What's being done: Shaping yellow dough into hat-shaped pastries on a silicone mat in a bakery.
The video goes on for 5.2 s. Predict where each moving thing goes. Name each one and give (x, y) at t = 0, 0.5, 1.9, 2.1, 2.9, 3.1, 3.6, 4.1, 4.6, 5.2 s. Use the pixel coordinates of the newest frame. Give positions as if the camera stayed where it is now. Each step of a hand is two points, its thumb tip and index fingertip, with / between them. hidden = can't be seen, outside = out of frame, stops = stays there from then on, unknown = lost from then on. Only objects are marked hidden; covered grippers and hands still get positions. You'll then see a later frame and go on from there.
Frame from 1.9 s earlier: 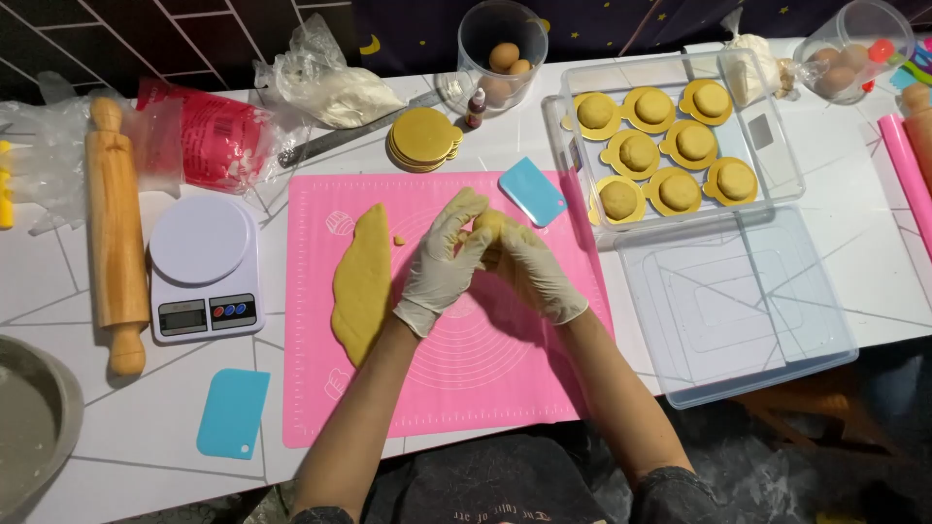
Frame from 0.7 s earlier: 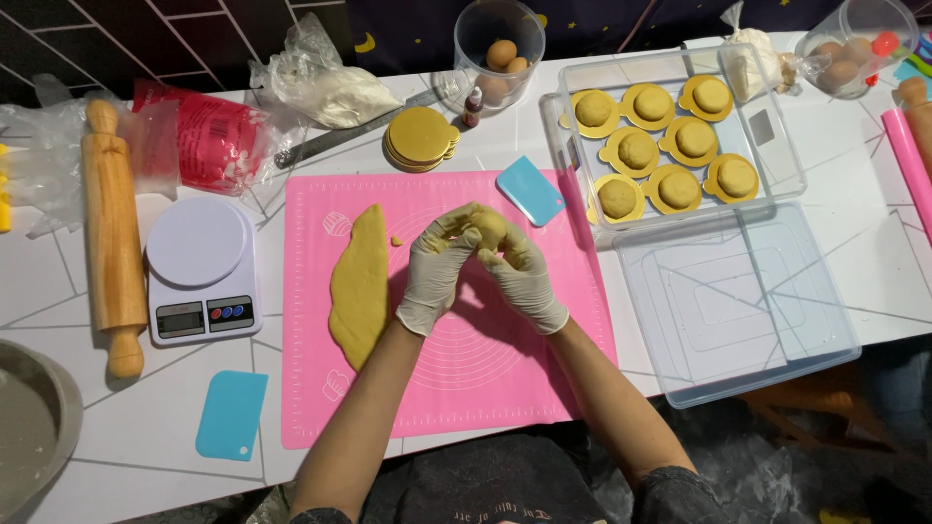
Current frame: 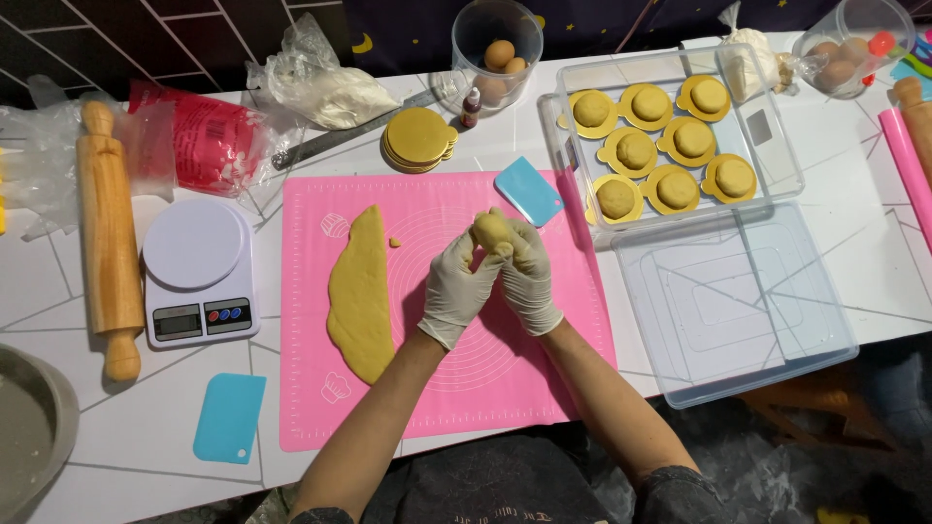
yellow dough ball: (491, 231) (468, 228) (472, 269) (486, 273) (501, 275) (495, 275) (498, 270) (466, 265) (483, 268) (489, 263)
left hand: (508, 252)/(494, 229) (478, 245)/(469, 237) (469, 227)/(443, 173) (469, 222)/(460, 187) (449, 241)/(465, 183) (461, 259)/(488, 199) (489, 252)/(487, 213) (415, 209)/(420, 156) (430, 227)/(444, 153) (500, 270)/(514, 219)
right hand: (492, 231)/(488, 228) (495, 242)/(489, 208) (481, 244)/(468, 214) (505, 264)/(488, 193) (504, 215)/(506, 157) (506, 213)/(492, 178) (517, 217)/(507, 157) (492, 246)/(472, 201) (492, 221)/(471, 188) (514, 199)/(496, 166)

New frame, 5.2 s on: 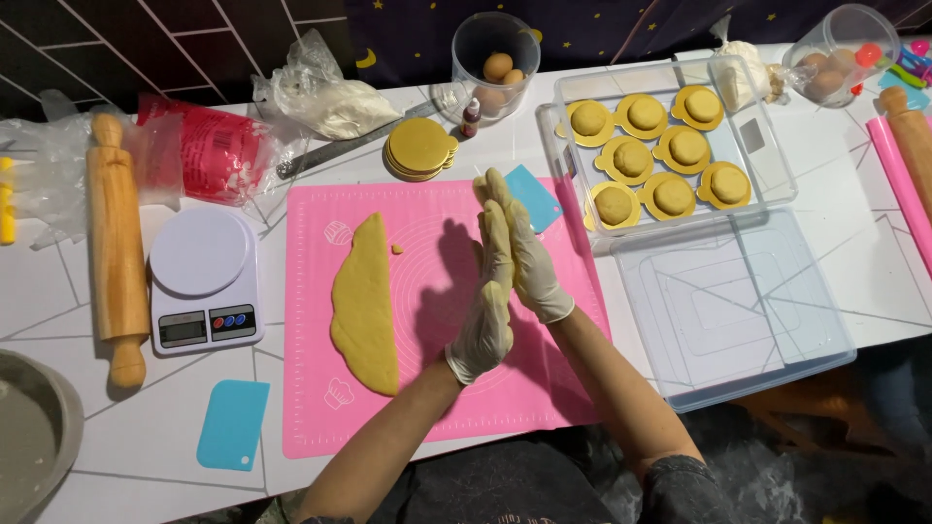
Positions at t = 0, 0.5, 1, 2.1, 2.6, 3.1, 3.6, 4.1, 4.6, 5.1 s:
yellow dough ball: (489, 267) (493, 263) (472, 260) (499, 268) (470, 270) (484, 274) (500, 280) (472, 277) (507, 279) (503, 273)
left hand: (500, 274)/(513, 225) (482, 240)/(471, 198) (425, 221)/(440, 156) (485, 233)/(477, 198) (428, 204)/(432, 161) (492, 260)/(500, 210) (426, 217)/(433, 163) (423, 219)/(434, 163) (494, 302)/(484, 287) (503, 241)/(489, 203)
right hand: (513, 205)/(495, 173) (509, 236)/(493, 174) (494, 240)/(472, 221) (532, 236)/(500, 191) (484, 256)/(474, 224) (512, 218)/(494, 185) (524, 233)/(500, 181) (494, 251)/(468, 209) (526, 210)/(494, 179) (543, 227)/(508, 176)

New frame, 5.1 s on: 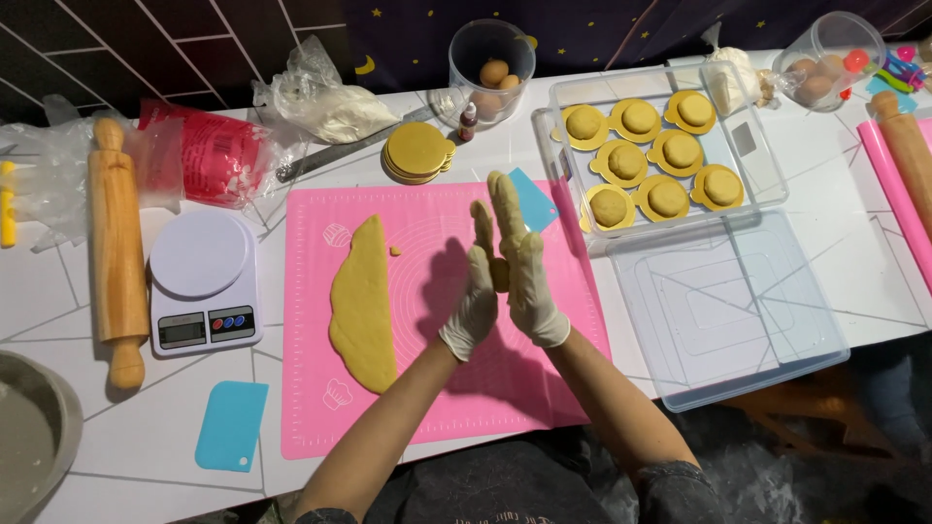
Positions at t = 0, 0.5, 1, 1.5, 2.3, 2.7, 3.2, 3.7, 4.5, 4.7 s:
yellow dough ball: (499, 274) (470, 268) (499, 271) (496, 266) (499, 266) (473, 257) (479, 258) (484, 259) (488, 234) (501, 225)
left hand: (500, 243)/(485, 205) (425, 210)/(432, 159) (453, 210)/(477, 196) (473, 248)/(476, 213) (491, 255)/(485, 219) (440, 210)/(443, 157) (485, 253)/(477, 208) (486, 248)/(472, 220) (434, 169)/(438, 167) (446, 152)/(393, 117)
right hand: (538, 227)/(504, 178) (501, 252)/(474, 219) (507, 205)/(476, 181) (511, 217)/(496, 170) (514, 232)/(501, 181) (494, 253)/(476, 213) (507, 208)/(480, 185) (496, 228)/(481, 186) (506, 210)/(468, 225) (519, 204)/(478, 215)

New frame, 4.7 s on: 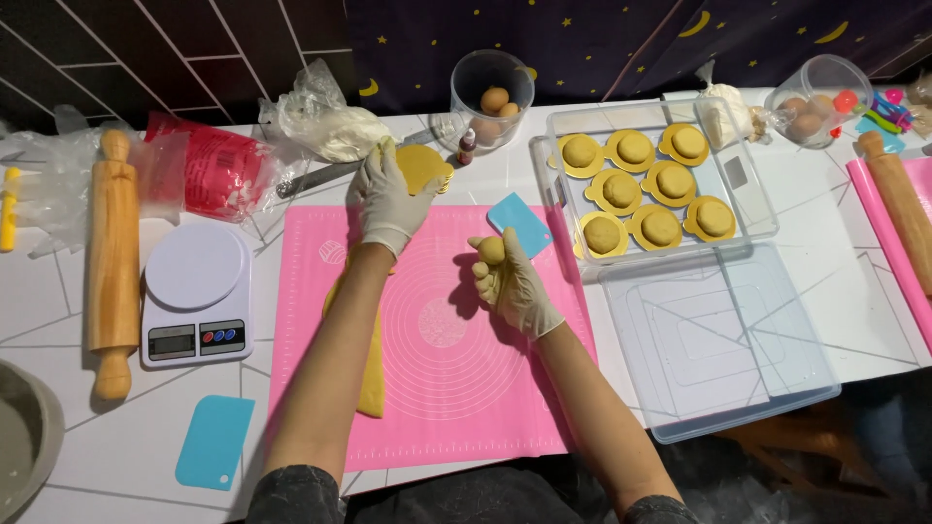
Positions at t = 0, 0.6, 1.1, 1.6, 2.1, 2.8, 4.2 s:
yellow dough ball: (492, 250) (486, 250) (483, 245) (460, 263) (453, 256) (444, 258) (451, 263)
round gold cardboard base: (418, 166) (419, 160) (421, 170) (438, 248) (434, 238) (431, 244) (442, 253)
left hand: (441, 177)/(391, 141) (441, 186)/(389, 136) (424, 179)/(406, 157) (435, 247)/(446, 242) (450, 251)/(446, 235) (450, 260)/(442, 245) (454, 259)/(446, 246)
right hand: (511, 230)/(470, 239) (507, 230)/(464, 239) (501, 234)/(471, 229) (441, 276)/(458, 241) (446, 272)/(462, 234) (436, 277)/(449, 244) (450, 267)/(460, 243)

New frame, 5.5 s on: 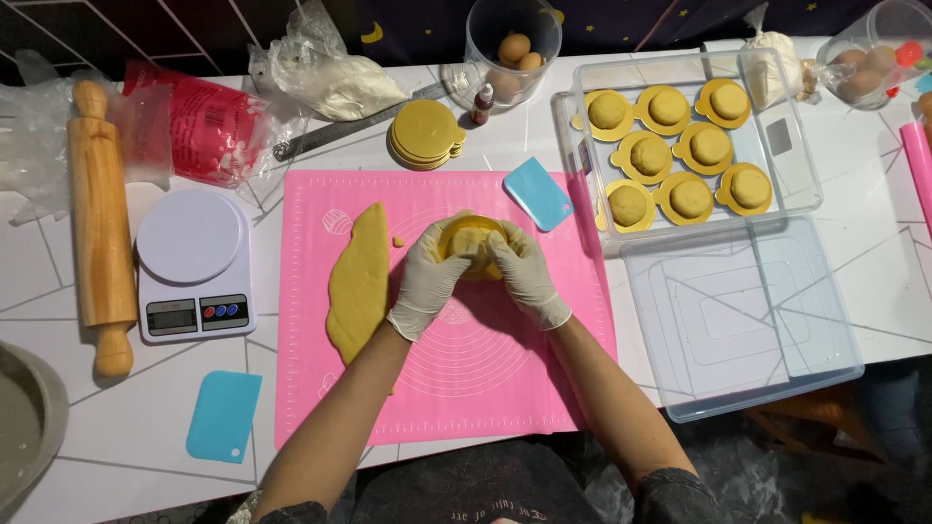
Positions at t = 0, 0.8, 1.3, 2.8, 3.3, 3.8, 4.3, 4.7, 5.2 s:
left hand: (486, 247)/(466, 212) (468, 234)/(455, 217) (481, 236)/(464, 206) (483, 240)/(467, 225) (475, 241)/(462, 225) (478, 238)/(473, 229) (471, 229)/(465, 217) (496, 264)/(478, 225) (494, 251)/(478, 225)
right hand: (483, 230)/(484, 224) (468, 243)/(477, 217) (477, 235)/(487, 211) (507, 225)/(495, 200) (514, 236)/(475, 215) (512, 236)/(470, 221) (485, 232)/(489, 203) (483, 233)/(492, 229) (492, 227)/(493, 233)

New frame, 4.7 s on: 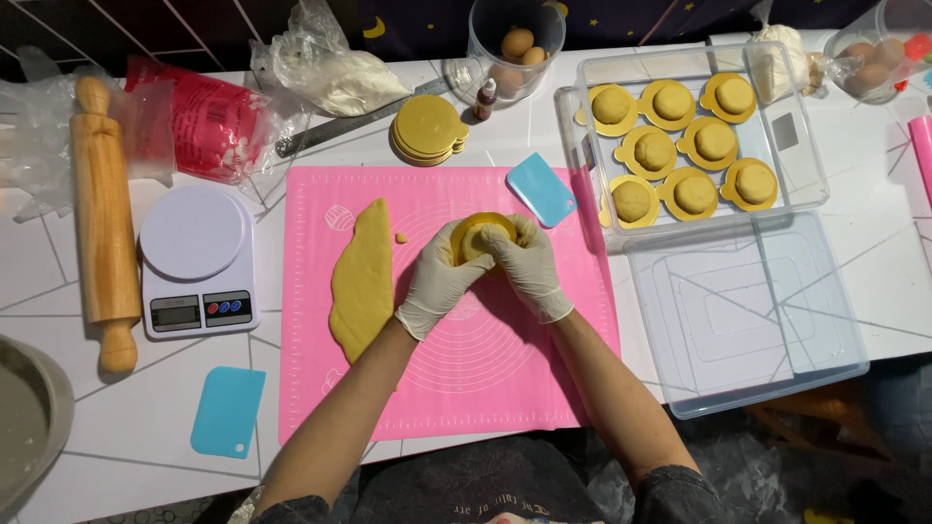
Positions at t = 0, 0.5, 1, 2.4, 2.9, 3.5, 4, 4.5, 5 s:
yellow dough ball: (485, 240) (477, 243) (471, 238) (470, 233) (480, 243) (474, 249) (475, 234) (472, 237) (468, 230)
left hand: (498, 260)/(480, 221) (496, 248)/(480, 221) (474, 239)/(460, 230) (467, 223)/(463, 207) (488, 242)/(475, 216) (476, 239)/(465, 229) (486, 238)/(469, 215) (482, 237)/(466, 216) (470, 225)/(456, 207)
right hand: (486, 229)/(495, 226) (494, 223)/(495, 230) (475, 232)/(480, 219) (507, 226)/(505, 189) (487, 226)/(495, 210) (487, 221)/(489, 215) (483, 226)/(492, 208) (487, 226)/(489, 212) (469, 236)/(482, 206)

